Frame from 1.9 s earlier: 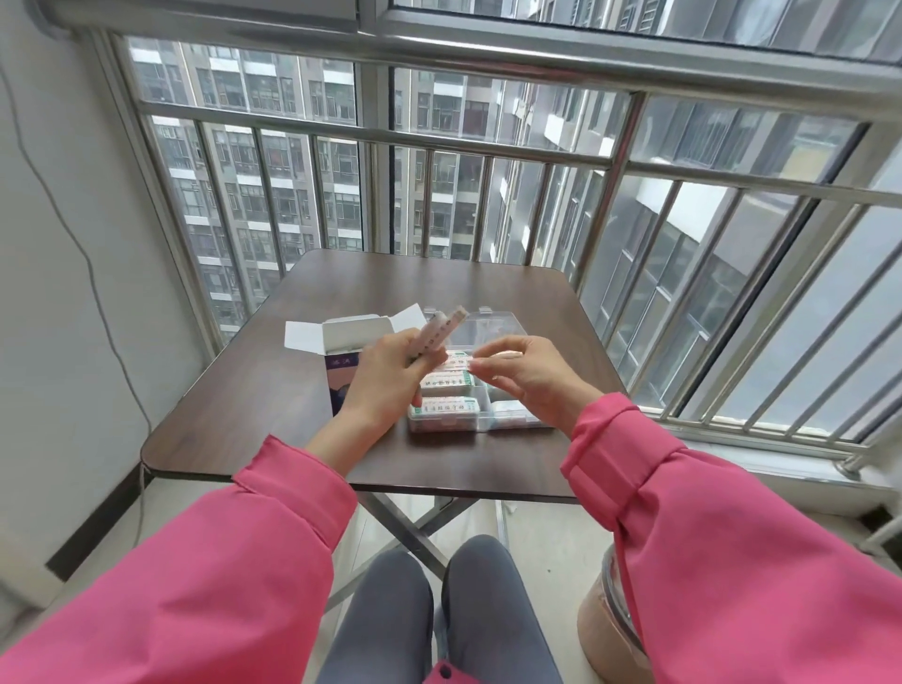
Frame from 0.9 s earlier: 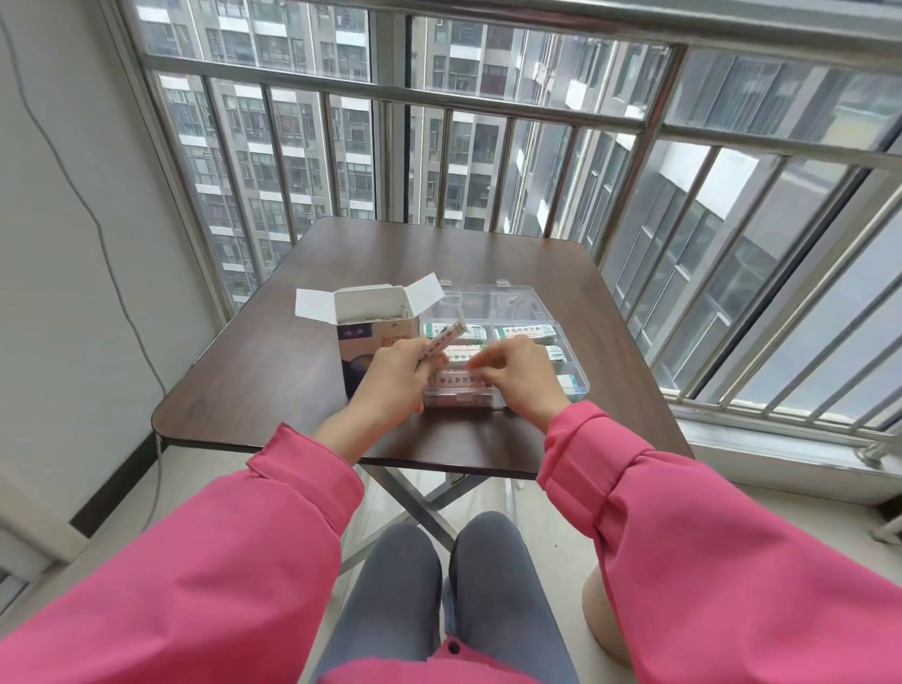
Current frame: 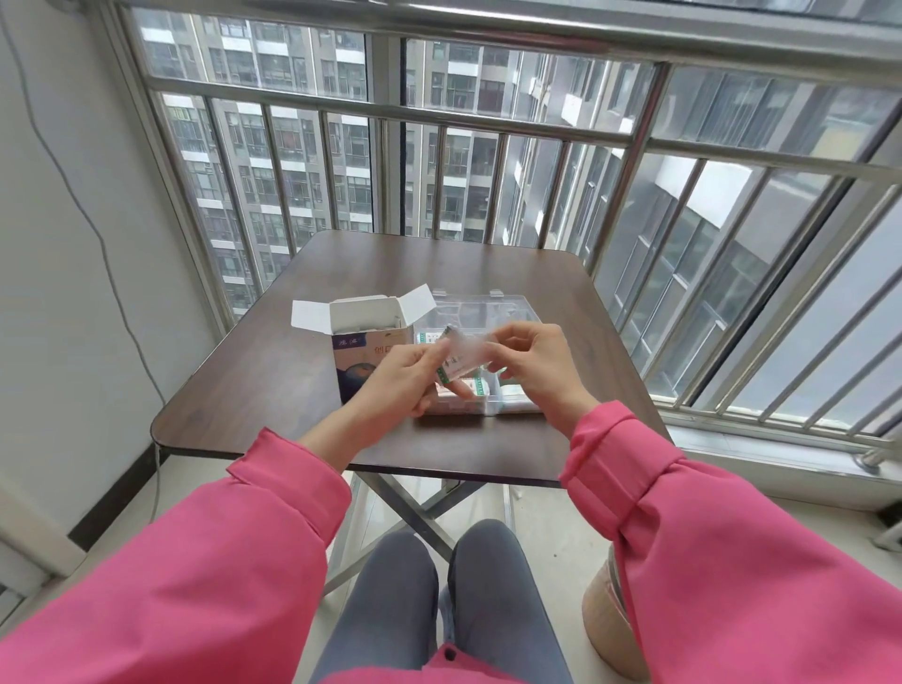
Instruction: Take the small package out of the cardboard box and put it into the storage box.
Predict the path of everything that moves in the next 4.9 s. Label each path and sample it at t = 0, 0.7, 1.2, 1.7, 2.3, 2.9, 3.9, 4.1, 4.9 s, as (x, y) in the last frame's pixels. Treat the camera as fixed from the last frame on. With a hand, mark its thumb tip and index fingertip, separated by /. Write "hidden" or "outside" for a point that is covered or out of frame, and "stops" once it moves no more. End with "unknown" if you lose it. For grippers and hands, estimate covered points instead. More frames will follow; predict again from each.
first bunch of wrapped bandages: (444, 348) (412, 318) (407, 313) (412, 315) (439, 343) (427, 340) (458, 364) (457, 384) (447, 389)
white and green wrapped bandage: (467, 358) (476, 322) (443, 338) stops
white and green wrapped bandage: hidden hidden hidden hidden (455, 359) (445, 387) (452, 385) hidden hidden
left hand: (450, 337)/(470, 366) (409, 307)/(418, 333) (400, 308)/(406, 331) (411, 307)/(412, 335) (437, 332)/(456, 361) (431, 339)/(438, 352) (446, 370)/(444, 368) (440, 386)/(444, 382) (434, 370)/(437, 366)
right hand: (477, 349)/(482, 350) (500, 321)/(498, 313) (460, 334)/(458, 327) (456, 331)/(457, 328) (466, 340)/(468, 349) (466, 382)/(466, 377) (470, 360)/(479, 366) (472, 381)/(471, 371) (455, 385)/(457, 382)

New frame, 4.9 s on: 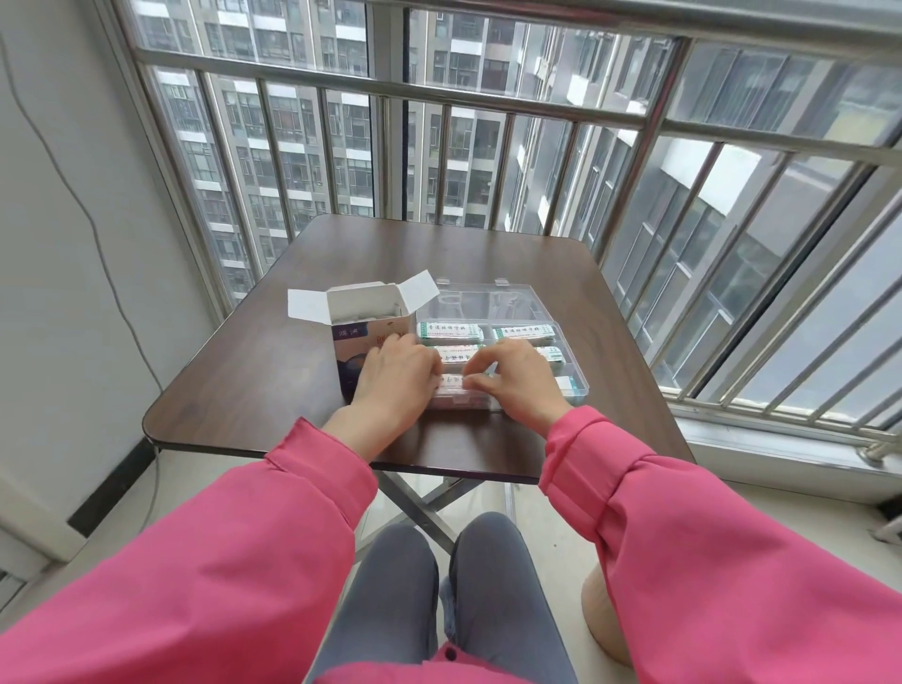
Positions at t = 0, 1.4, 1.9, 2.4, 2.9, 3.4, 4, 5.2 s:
open pink and blue cardboard box: (368, 336) (366, 354) (359, 351) (355, 344) (347, 325) stops
second bunch of wrapped bandages: hidden hidden (368, 341) (357, 318) (402, 307) (446, 316) (424, 310) (437, 297)
white and green wrapped bandage: hidden hidden hidden hidden hidden (460, 360) (497, 326) (451, 330)
left hand: (438, 364)/(441, 359) (349, 397)/(344, 326) (336, 374)/(330, 300) (337, 354)/(321, 281) (370, 298)/(376, 252) (447, 335)/(454, 341) (398, 323)/(414, 321) (414, 317)/(424, 310)
right hand: (459, 380)/(461, 377) (368, 360)/(359, 355) (380, 320)/(377, 316) (375, 300)/(375, 300) (424, 299)/(421, 299) (479, 351)/(477, 335) (520, 330)/(516, 322) (461, 326)/(462, 324)

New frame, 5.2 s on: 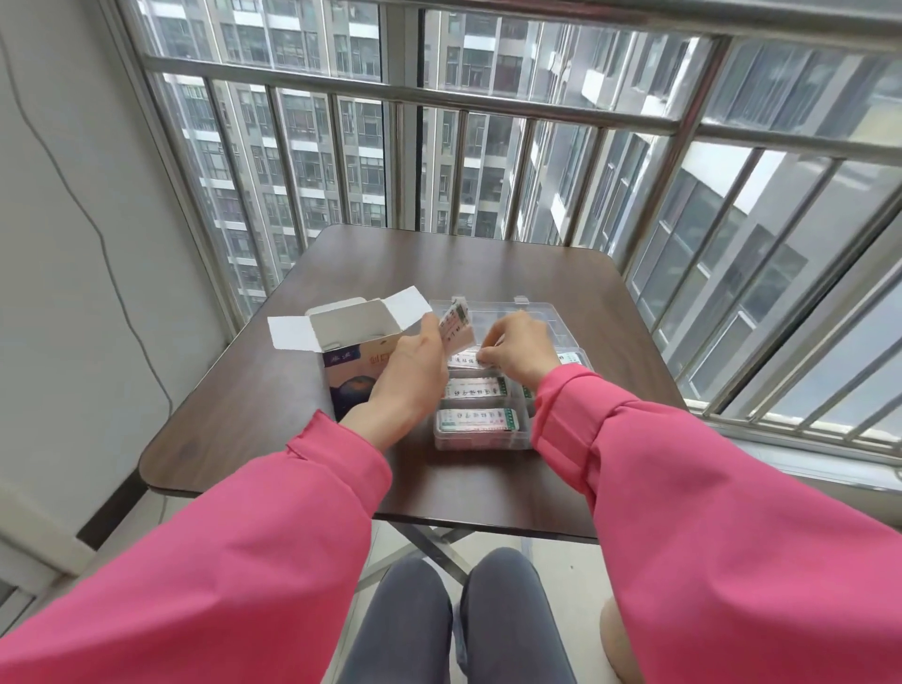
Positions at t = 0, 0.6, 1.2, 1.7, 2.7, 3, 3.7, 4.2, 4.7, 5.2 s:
second bunch of wrapped bandages: (455, 327) (454, 328) (454, 326) (444, 325) (409, 358) (417, 358) (436, 382) (408, 374) (415, 383) (411, 359)
white and green wrapped bandage: hidden hidden hidden hidden hidden hidden (473, 398) (471, 418) stops
left hand: (430, 348)/(441, 342) (439, 341)/(438, 348) (433, 340)/(438, 345) (435, 333)/(447, 334) (403, 363)/(419, 364) (413, 366)/(428, 366) (443, 388)/(451, 389) (407, 380)/(418, 378) (415, 386)/(427, 392) (408, 368)/(421, 376)
right hand: (480, 355)/(481, 352) (478, 361)/(480, 356) (469, 364)/(468, 357) (480, 353)/(467, 331) (487, 413)/(481, 403) (484, 417)/(482, 405) (474, 395)/(475, 377) (495, 406)/(496, 398) (476, 385)/(481, 383) (489, 373)/(490, 370)

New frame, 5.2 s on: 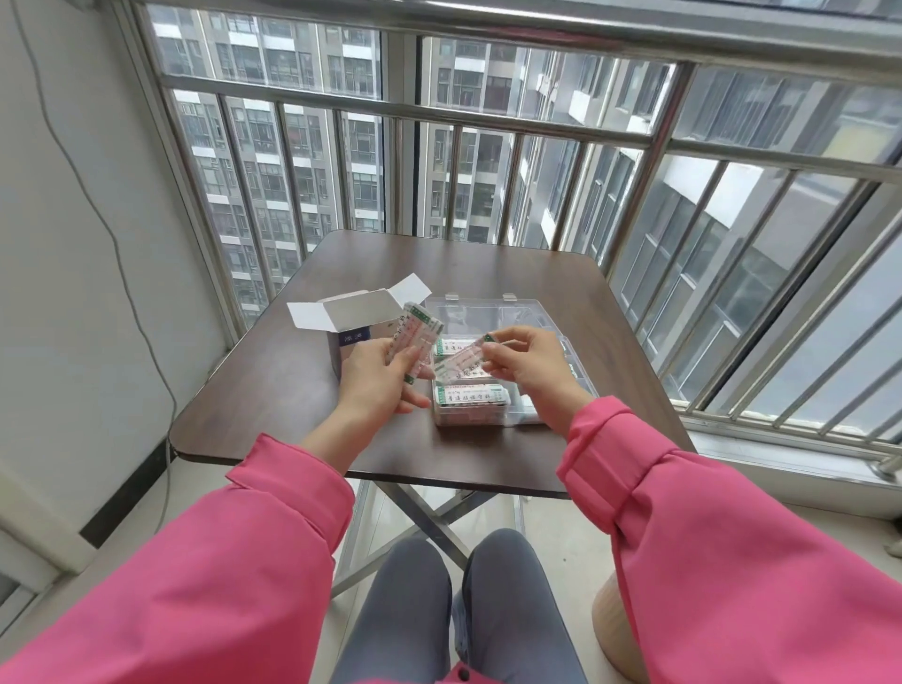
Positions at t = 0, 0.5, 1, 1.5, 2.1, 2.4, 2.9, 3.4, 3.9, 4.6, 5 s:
second bunch of wrapped bandages: (414, 337) (427, 328) (438, 336) (460, 330) (517, 342) (536, 338) (556, 341) (549, 364) stops
left hand: (412, 345)/(424, 352) (425, 336)/(433, 344) (435, 345)/(440, 354) (457, 337)/(467, 348) (506, 361)/(521, 383) (518, 340)/(533, 352) (544, 345)/(543, 337) (529, 368)/(533, 362) (524, 371)/(523, 361) (512, 368)/(520, 362) (473, 315)/(477, 310)
right hand: (483, 350)/(485, 347) (483, 355)/(482, 348) (478, 368)/(476, 366) (487, 320)/(477, 327) (522, 326)/(537, 331) (543, 332)/(540, 313) (564, 340)/(562, 334) (553, 365)/(555, 362) (554, 366)/(553, 364) (554, 366)/(550, 363) (522, 334)/(519, 333)

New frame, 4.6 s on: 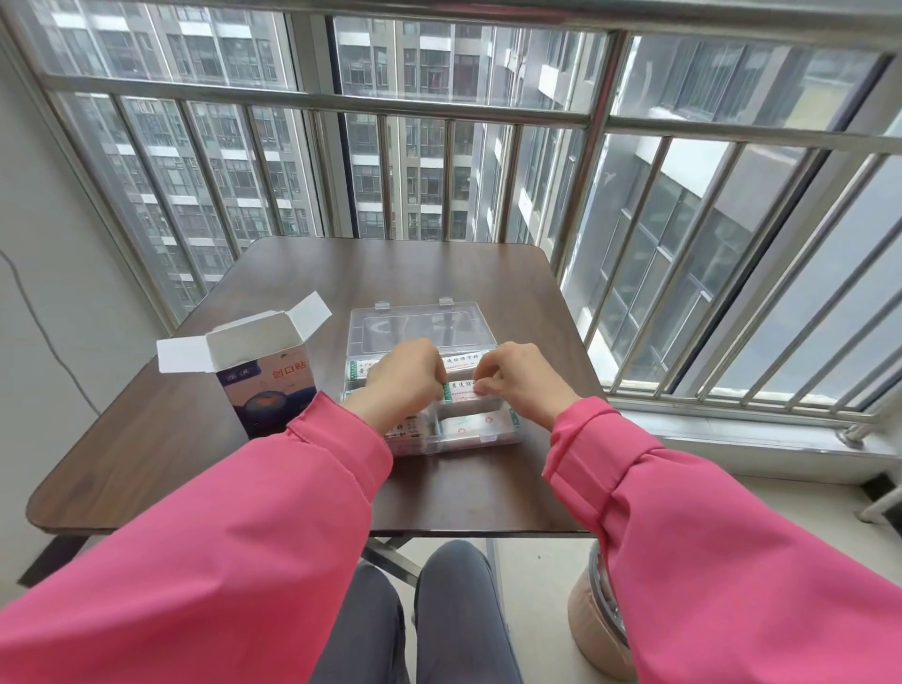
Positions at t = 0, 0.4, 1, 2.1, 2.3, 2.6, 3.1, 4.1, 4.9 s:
open pink and blue cardboard box: (265, 377) (265, 377) (260, 371) (300, 385) (307, 385) (299, 383) (283, 390) (273, 405) (273, 405)
third bunch of wrapped bandages: hidden hidden hidden hidden hidden hidden (264, 427) (345, 374) (424, 392)
left hand: (434, 388)/(445, 381) (374, 339)/(381, 332) (264, 400)/(224, 326) (274, 437)/(247, 352) (288, 438)/(258, 353) (276, 435)/(250, 348) (264, 443)/(237, 357) (307, 403)/(303, 352) (395, 394)/(391, 391)
right hand: (479, 384)/(476, 380) (432, 356)/(433, 353) (286, 364)/(290, 342) (277, 439)/(308, 416) (312, 451)/(316, 413) (289, 435)/(293, 415) (246, 427)/(240, 427) (343, 370)/(332, 371) (437, 407)/(425, 399)

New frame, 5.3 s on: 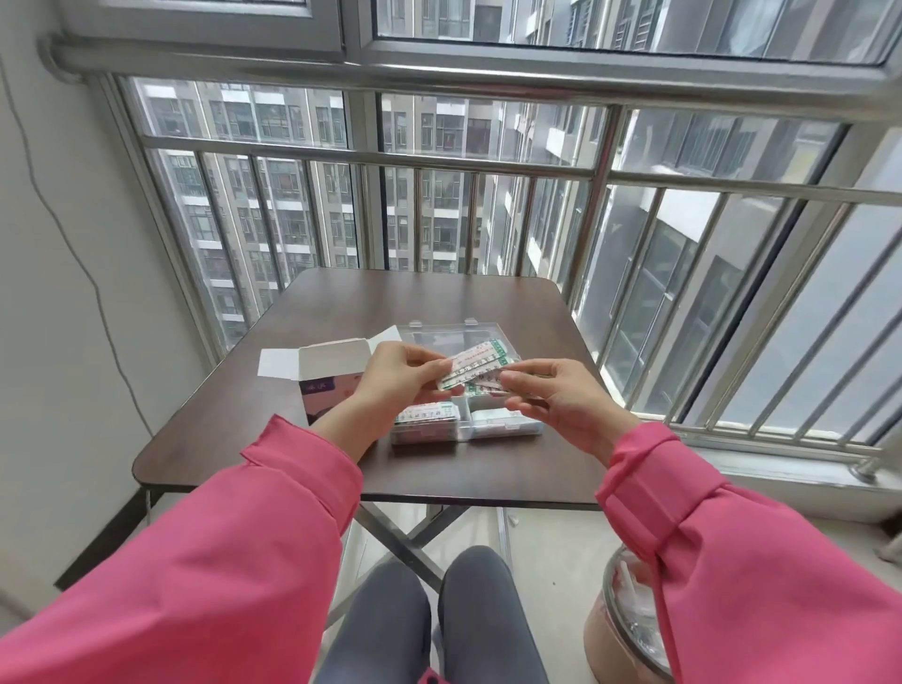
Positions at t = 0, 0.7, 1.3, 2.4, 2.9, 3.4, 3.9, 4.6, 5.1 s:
third bunch of wrapped bandages: (475, 364) (505, 374) (512, 366) (550, 382) (562, 375) (563, 376) (520, 380) (513, 382) (521, 388)
left hand: (451, 368)/(454, 370) (483, 379)/(487, 378) (494, 373)/(500, 385) (480, 403)/(485, 401) (528, 389)/(533, 385) (525, 404)/(540, 392) (491, 379)/(504, 373) (500, 380)/(499, 376) (500, 371)/(498, 381)
right hand: (499, 379)/(497, 374) (528, 367)/(522, 372) (528, 361)/(541, 380) (541, 379)/(559, 367) (554, 370)/(564, 363) (557, 371)/(564, 368) (518, 376)/(524, 371) (515, 363)/(518, 364) (519, 372)/(529, 374)

